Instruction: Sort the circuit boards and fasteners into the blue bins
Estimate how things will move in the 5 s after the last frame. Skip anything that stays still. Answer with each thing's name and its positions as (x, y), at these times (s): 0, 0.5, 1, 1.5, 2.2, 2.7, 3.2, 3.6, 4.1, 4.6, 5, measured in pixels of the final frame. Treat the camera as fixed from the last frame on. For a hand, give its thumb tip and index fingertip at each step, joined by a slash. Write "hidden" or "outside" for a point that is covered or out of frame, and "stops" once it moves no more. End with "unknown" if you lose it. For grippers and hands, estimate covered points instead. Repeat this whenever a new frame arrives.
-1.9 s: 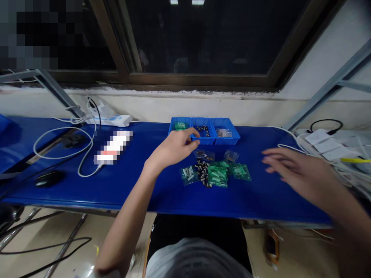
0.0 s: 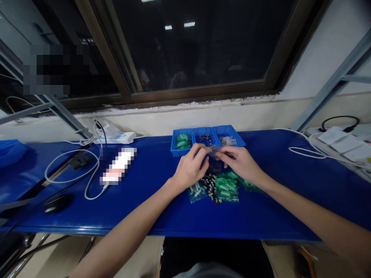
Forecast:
small clear bag of fasteners: (214, 152) (213, 154) (212, 150) (212, 152) (228, 138) stops
small clear bag of fasteners: (206, 166) (206, 166) (206, 166) (206, 166) (206, 166) (206, 166) (207, 165) (206, 165) (209, 157) (212, 157) (214, 157)
left hand: (207, 158)/(211, 151) (210, 159)/(211, 155) (207, 159)/(213, 152) (209, 157)/(211, 150) (204, 155)/(209, 150) (201, 159)/(206, 156) (206, 168)/(204, 162) (206, 169)/(205, 163) (205, 157)/(206, 156) (204, 158)/(211, 149) (208, 158)/(211, 155)
right hand: (216, 154)/(215, 159) (216, 157)/(213, 158) (218, 155)/(212, 147) (216, 154)/(213, 156) (234, 135)/(230, 132) (218, 159)/(213, 160) (215, 166)/(209, 169) (214, 166)/(208, 168) (214, 161)/(209, 157) (216, 153)/(217, 155) (216, 154)/(215, 153)

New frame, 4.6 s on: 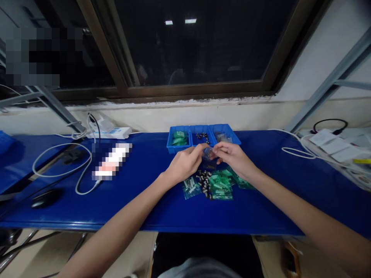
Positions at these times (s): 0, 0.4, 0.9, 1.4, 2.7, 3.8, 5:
small clear bag of fasteners: (208, 154) (210, 154) (209, 149) (226, 132) (223, 138) stops
small clear bag of fasteners: (210, 165) (210, 165) (210, 165) (210, 165) (206, 151) (206, 152) (212, 151)
left hand: (201, 155)/(208, 147) (204, 155)/(207, 153) (203, 157)/(207, 147) (201, 154)/(206, 148) (204, 154)/(204, 154) (202, 156)/(204, 150) (203, 154)/(205, 156)
right hand: (212, 151)/(213, 153) (212, 152)/(211, 150) (212, 150)/(213, 155) (230, 134)/(232, 129) (210, 157)/(210, 148) (211, 153)/(209, 157) (218, 148)/(215, 148)

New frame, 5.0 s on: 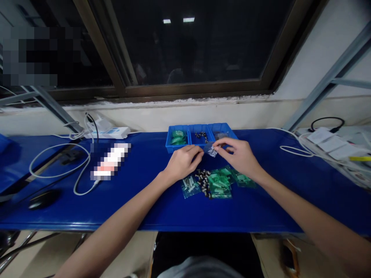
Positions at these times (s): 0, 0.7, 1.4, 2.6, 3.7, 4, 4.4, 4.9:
small clear bag of fasteners: (211, 150) (221, 141) (220, 138) stops
left hand: (202, 153)/(203, 155) (190, 156)/(194, 153) (190, 145)/(195, 143) stops
right hand: (216, 147)/(213, 147) (218, 144)/(215, 147) (227, 135)/(222, 136) (221, 139)/(217, 138) (217, 147)/(214, 144) (216, 150)/(208, 140) stops

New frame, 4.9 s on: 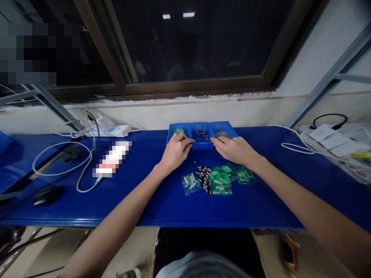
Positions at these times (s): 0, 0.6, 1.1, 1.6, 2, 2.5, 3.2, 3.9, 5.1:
small black and silver fastener: (195, 162) (195, 160) (205, 153) stops
left hand: (192, 144)/(196, 141) (194, 159)/(197, 162) (203, 153)/(207, 155) (204, 154)/(210, 151) (203, 153)/(205, 150) (206, 153)/(207, 153) (205, 154)/(206, 151) (203, 152)/(207, 151) (206, 153)/(206, 154)
right hand: (219, 145)/(211, 139) (212, 156)/(207, 156) (207, 155)/(202, 153) (208, 153)/(207, 156) (207, 154)/(205, 153) (208, 154)/(207, 157) (210, 151)/(206, 152) (208, 156)/(208, 161) (209, 154)/(207, 154)

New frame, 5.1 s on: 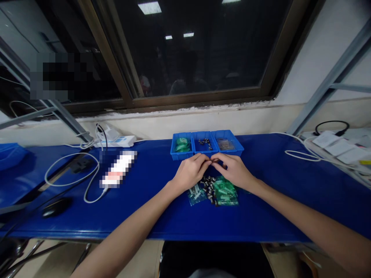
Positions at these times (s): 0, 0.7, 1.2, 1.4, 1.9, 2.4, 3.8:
small black and silver fastener: hidden (213, 178) (213, 178) (211, 177) (213, 165) (209, 161) (209, 161)
left hand: (210, 162)/(210, 163) (200, 156)/(202, 154) (202, 159)/(205, 158) (201, 159)/(204, 158) (201, 159)/(204, 157) (205, 164)/(206, 163) (209, 165)/(206, 163)
right hand: (213, 163)/(211, 163) (215, 169)/(212, 167) (215, 177)/(213, 177) (214, 178)/(212, 179) (214, 167)/(213, 169) (211, 162)/(212, 162) (212, 161)/(208, 164)

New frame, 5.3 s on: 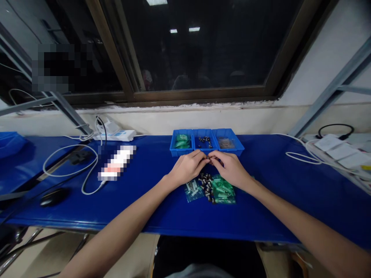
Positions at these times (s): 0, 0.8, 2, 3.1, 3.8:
small black and silver fastener: (209, 159) (205, 140) hidden hidden hidden
small black and silver fastener: hidden hidden (205, 172) (206, 159) (207, 159)
left hand: (208, 161)/(206, 163) (200, 151)/(201, 150) (202, 169)/(203, 170) (203, 158)/(206, 158) (206, 162)/(203, 162)
right hand: (212, 159)/(208, 161) (209, 143)/(209, 144) (208, 170)/(208, 174) (207, 161)/(208, 164) (210, 159)/(209, 165)

